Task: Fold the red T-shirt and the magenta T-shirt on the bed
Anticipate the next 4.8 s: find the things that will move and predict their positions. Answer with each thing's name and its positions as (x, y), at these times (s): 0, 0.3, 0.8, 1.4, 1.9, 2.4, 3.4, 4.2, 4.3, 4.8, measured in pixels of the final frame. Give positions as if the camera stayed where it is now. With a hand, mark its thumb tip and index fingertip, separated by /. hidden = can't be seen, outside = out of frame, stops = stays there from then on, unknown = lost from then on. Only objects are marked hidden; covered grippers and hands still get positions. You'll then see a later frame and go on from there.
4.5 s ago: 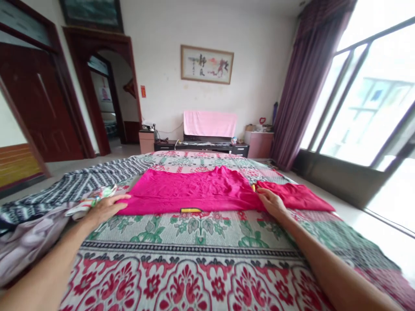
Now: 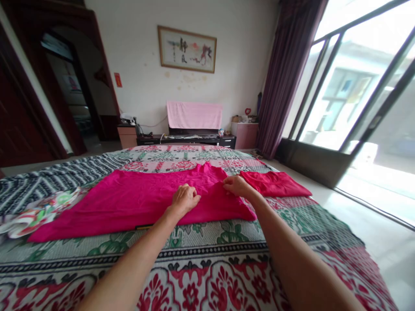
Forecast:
left hand: (198, 195)/(195, 197) (193, 195)/(192, 197) (209, 188)/(204, 189) (204, 185)/(201, 187) (203, 184)/(200, 187) (202, 184)/(199, 187) (188, 185)/(188, 189) (192, 191)/(192, 192) (191, 192)/(192, 190) (192, 195)/(196, 195)
right hand: (225, 187)/(222, 186) (225, 183)/(220, 182) (239, 192)/(234, 192) (249, 202)/(242, 200) (250, 209)/(239, 199) (252, 210)/(240, 201) (244, 199)/(247, 202) (216, 189)/(213, 182) (217, 189)/(214, 181) (219, 186)/(215, 182)

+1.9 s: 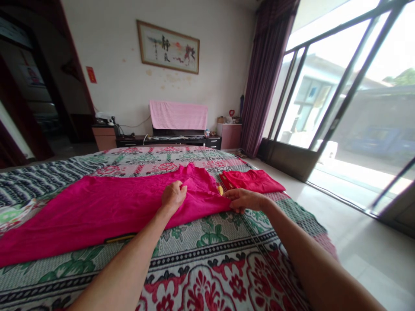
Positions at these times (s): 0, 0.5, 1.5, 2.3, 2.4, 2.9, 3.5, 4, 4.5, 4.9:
magenta T-shirt: (135, 206) (135, 205) (131, 205) (134, 205) (134, 204) (134, 204) (135, 204) (137, 202) (146, 201) (147, 202)
left hand: (185, 186)/(182, 189) (184, 186)/(181, 189) (169, 188)/(169, 192) (173, 194)/(173, 195) (172, 195)/(173, 193) (173, 198)/(178, 198) (160, 193)/(165, 190) (166, 203)/(174, 192) (133, 202)/(141, 198) (24, 235)/(54, 224)
right hand: (230, 208)/(220, 198) (232, 209)/(221, 200) (225, 198)/(228, 201) (198, 190)/(195, 183) (199, 190)/(196, 182) (201, 187)/(197, 183) (191, 194)/(184, 196) (188, 196)/(181, 196) (181, 199)/(176, 199) (165, 204)/(158, 203)

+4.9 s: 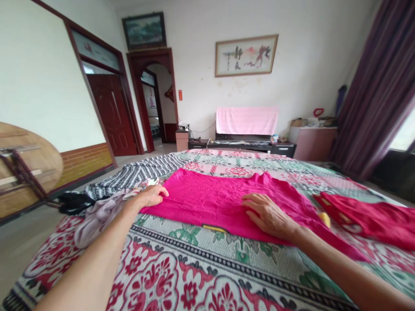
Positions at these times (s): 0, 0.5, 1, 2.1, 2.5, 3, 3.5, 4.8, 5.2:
left hand: (157, 200)/(168, 198) (159, 194)/(162, 196) (161, 193)/(164, 192) (249, 225)/(253, 214) (250, 228)/(251, 215) (266, 230)/(262, 210) (266, 230)/(259, 211) stops
right hand: (250, 212)/(241, 208) (250, 207)/(248, 210) (251, 207)/(248, 203) (269, 205)/(264, 204) (274, 203)/(272, 202) (295, 196)/(288, 195) (291, 201)/(292, 207) (269, 207)/(265, 206) (269, 204)/(266, 206)

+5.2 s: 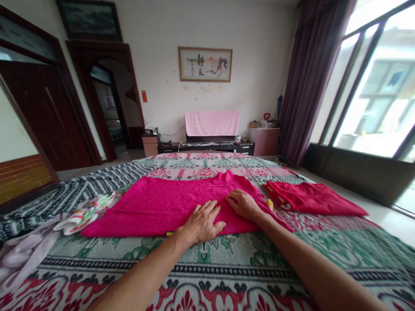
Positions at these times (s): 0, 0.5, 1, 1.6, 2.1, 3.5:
left hand: (225, 224)/(221, 207) (226, 225)/(221, 206) (226, 224)/(221, 206) (187, 215)/(188, 205) (115, 240)/(121, 232) (102, 234)/(115, 235)
right hand: (229, 199)/(227, 202) (228, 198)/(226, 202) (228, 199)/(226, 202) (234, 195)/(231, 194) (247, 230)/(240, 223) (257, 220)/(258, 223)

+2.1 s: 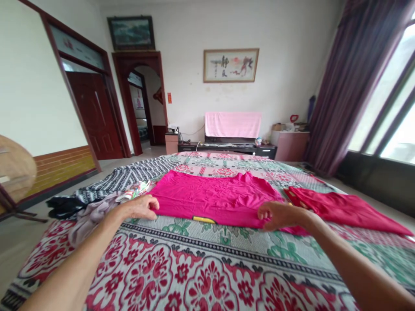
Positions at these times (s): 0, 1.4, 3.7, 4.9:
magenta T-shirt: (214, 199) (217, 197) (213, 209) (211, 211)
left hand: (155, 216)/(158, 212) (146, 210)/(154, 213) (176, 177)/(173, 176) (156, 195)/(159, 194)
right hand: (266, 227)/(259, 221) (277, 220)/(278, 223) (255, 183)/(256, 186) (268, 190)/(262, 189)

